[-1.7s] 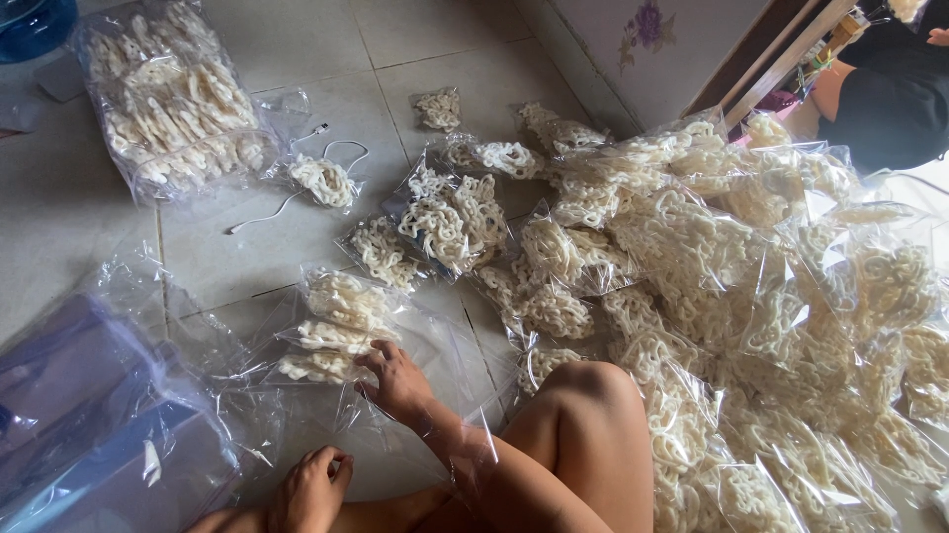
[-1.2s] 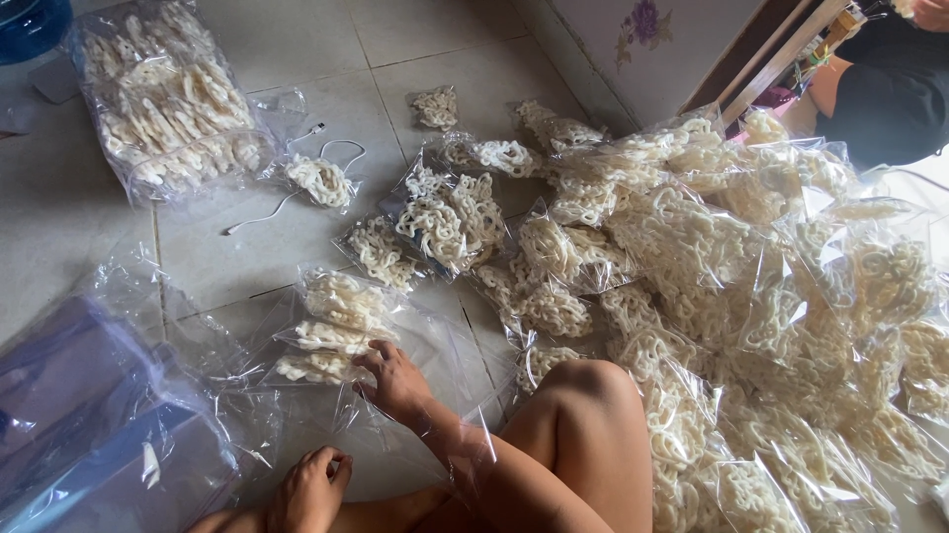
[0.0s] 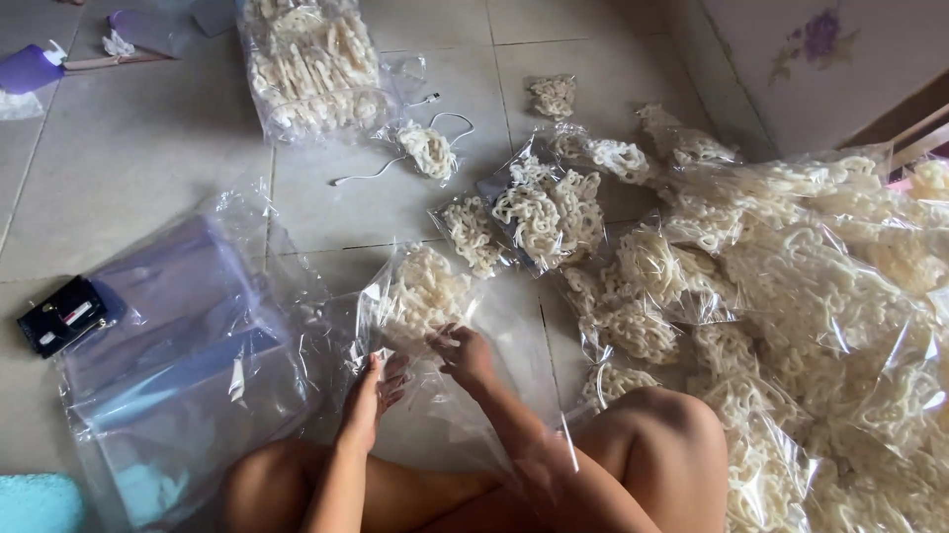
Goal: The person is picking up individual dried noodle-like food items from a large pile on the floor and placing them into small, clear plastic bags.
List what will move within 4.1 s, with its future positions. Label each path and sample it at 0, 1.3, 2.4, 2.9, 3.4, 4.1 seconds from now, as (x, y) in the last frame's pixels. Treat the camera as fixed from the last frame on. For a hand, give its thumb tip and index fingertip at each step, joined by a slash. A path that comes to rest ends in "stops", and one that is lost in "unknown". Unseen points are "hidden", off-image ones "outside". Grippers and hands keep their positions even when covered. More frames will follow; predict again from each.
large clear plastic bag with noodle packets: (442, 338) (440, 334) (422, 345) stops
small clear packet of dried noodles: hidden hidden (751, 415) (749, 411) (758, 377) (425, 411)
left hand: (374, 360)/(389, 351) (351, 353)/(367, 333) (349, 357)/(366, 341) (345, 355)/(362, 338) (320, 353)/(342, 340) (421, 449)/(425, 407)
right hand: (430, 337)/(440, 344) (522, 406)/(512, 361) (733, 421)/(763, 396) (744, 433)/(768, 432) (836, 382)/(804, 403) outside/(466, 512)

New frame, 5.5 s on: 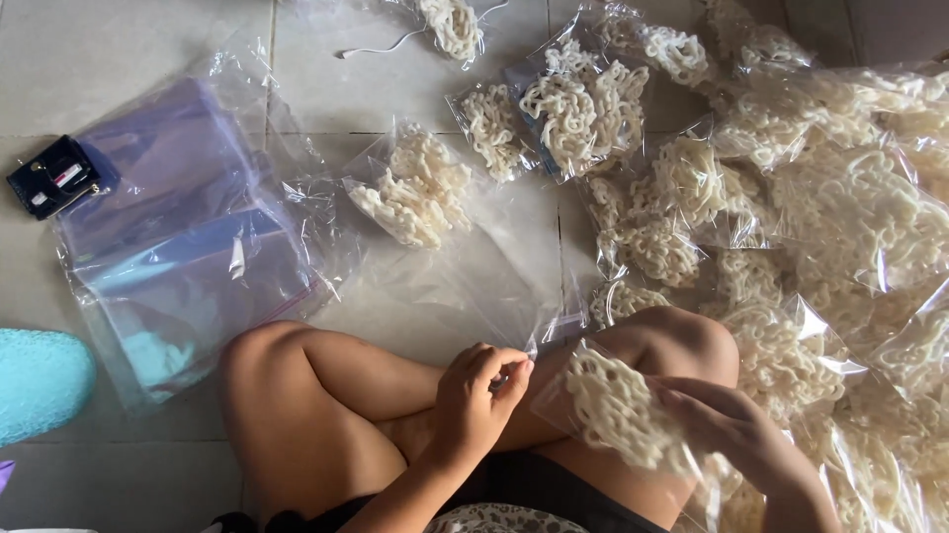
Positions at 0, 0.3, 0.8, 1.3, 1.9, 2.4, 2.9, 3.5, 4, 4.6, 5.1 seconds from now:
large clear plastic bag with noodle packets: (448, 240) (447, 239) (445, 242) (447, 240) (437, 247) (444, 257) (448, 259) (473, 267) (475, 258) (476, 258) (506, 296)
small clear packet of dried noodles: (623, 412) (579, 405) (573, 380) (500, 315) (406, 255) (413, 250) (400, 236) (422, 237) (429, 231) (395, 208) (395, 208)
left hand: (527, 369)/(522, 363) (523, 365)/(519, 353) (522, 366)/(527, 344) (533, 383)/(539, 356) (509, 381)/(502, 363) (405, 229)/(386, 241) (392, 224)/(388, 241) (391, 245)/(391, 262) (383, 253)/(384, 268) (387, 242)/(388, 256) (396, 257)/(398, 255)
right hand: (682, 404)/(652, 391) (630, 378)/(602, 372) (616, 371)/(602, 350) (549, 348)/(540, 317) (438, 275)/(431, 246) (439, 313)/(454, 260) (424, 293)/(421, 272) (437, 285)/(448, 263) (434, 267)/(456, 252) (431, 308)/(450, 243) (590, 491)/(565, 448)

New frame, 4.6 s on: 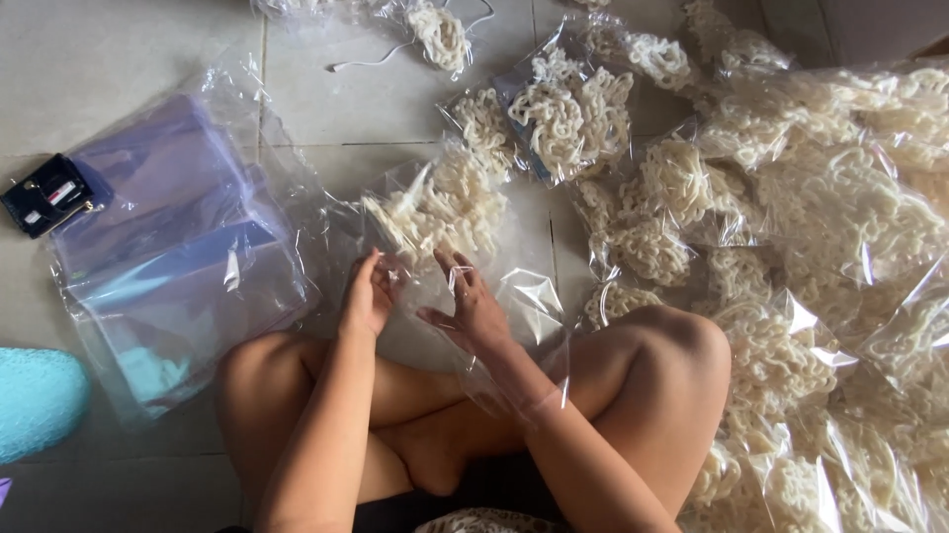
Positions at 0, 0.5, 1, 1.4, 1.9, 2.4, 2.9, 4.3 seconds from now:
large clear plastic bag with noodle packets: (463, 264) (503, 305) (506, 306) (482, 276) (443, 248) stops
small clear packet of dried noodles: hidden hidden (828, 352) (828, 352) (889, 287) (824, 286) (590, 389) (518, 370)
left hand: (374, 247)/(375, 261) (383, 262)/(385, 259) (411, 273)/(421, 275) (385, 231)/(398, 238) (356, 277)/(339, 261) (329, 357)/(305, 324) (529, 389)/(592, 394) (498, 408)/(512, 382)
right hand: (419, 314)/(437, 247) (580, 495)/(556, 453) (772, 377)/(806, 302) (806, 354)/(853, 308) outside/(944, 329) (837, 299)/(769, 273) (610, 298)/(610, 310) (567, 375)/(561, 340)

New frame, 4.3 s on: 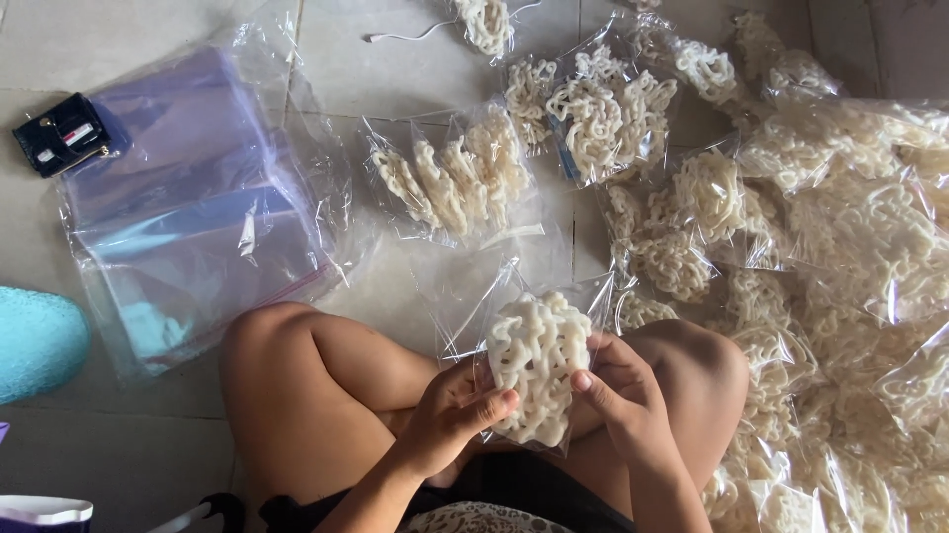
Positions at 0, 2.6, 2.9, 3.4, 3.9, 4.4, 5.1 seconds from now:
small clear packet of dried noodles: (534, 367) (631, 225) (513, 266) (513, 335) (501, 286) (508, 295) (527, 276)
left hand: (508, 403)/(523, 379) (572, 488)/(587, 476) (442, 303)/(503, 298) (485, 369)/(494, 345) (452, 309)/(450, 290) (432, 300)/(426, 276) (429, 315)/(429, 301)
right hand: (578, 379)/(574, 344) (674, 229)/(659, 228) (543, 309)/(539, 294) (558, 285)/(562, 227) (571, 271)/(556, 257) (576, 250)/(562, 252) (604, 249)/(588, 245)

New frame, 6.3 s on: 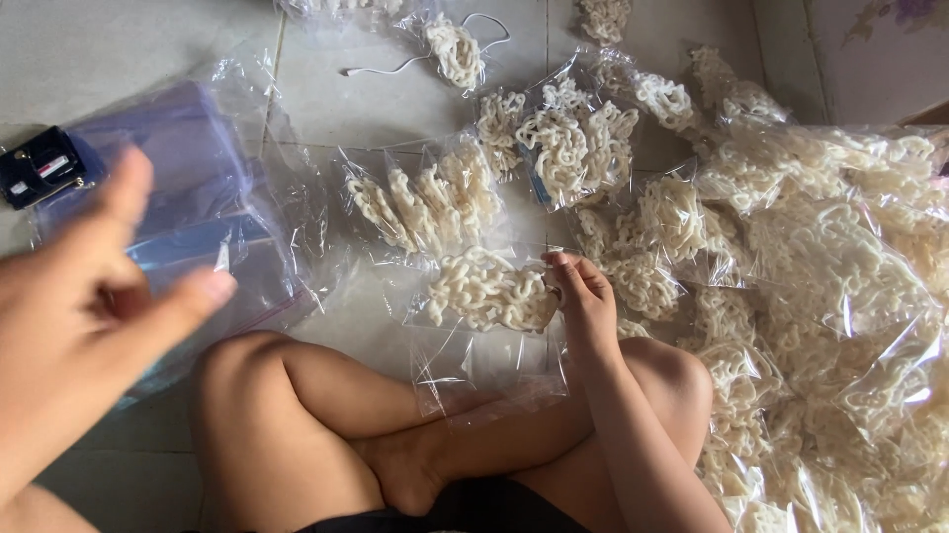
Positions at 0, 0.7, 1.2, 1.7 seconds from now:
small clear packet of dried noodles: (492, 292) (478, 255) (428, 329) (591, 330)
left hand: (210, 289)/(152, 151) (416, 307)/(412, 271) (424, 352)/(443, 362) (472, 470)/(465, 412)
right hand: (560, 254)/(547, 256) (506, 292)/(508, 299) (450, 420)/(432, 358) (595, 407)/(636, 358)

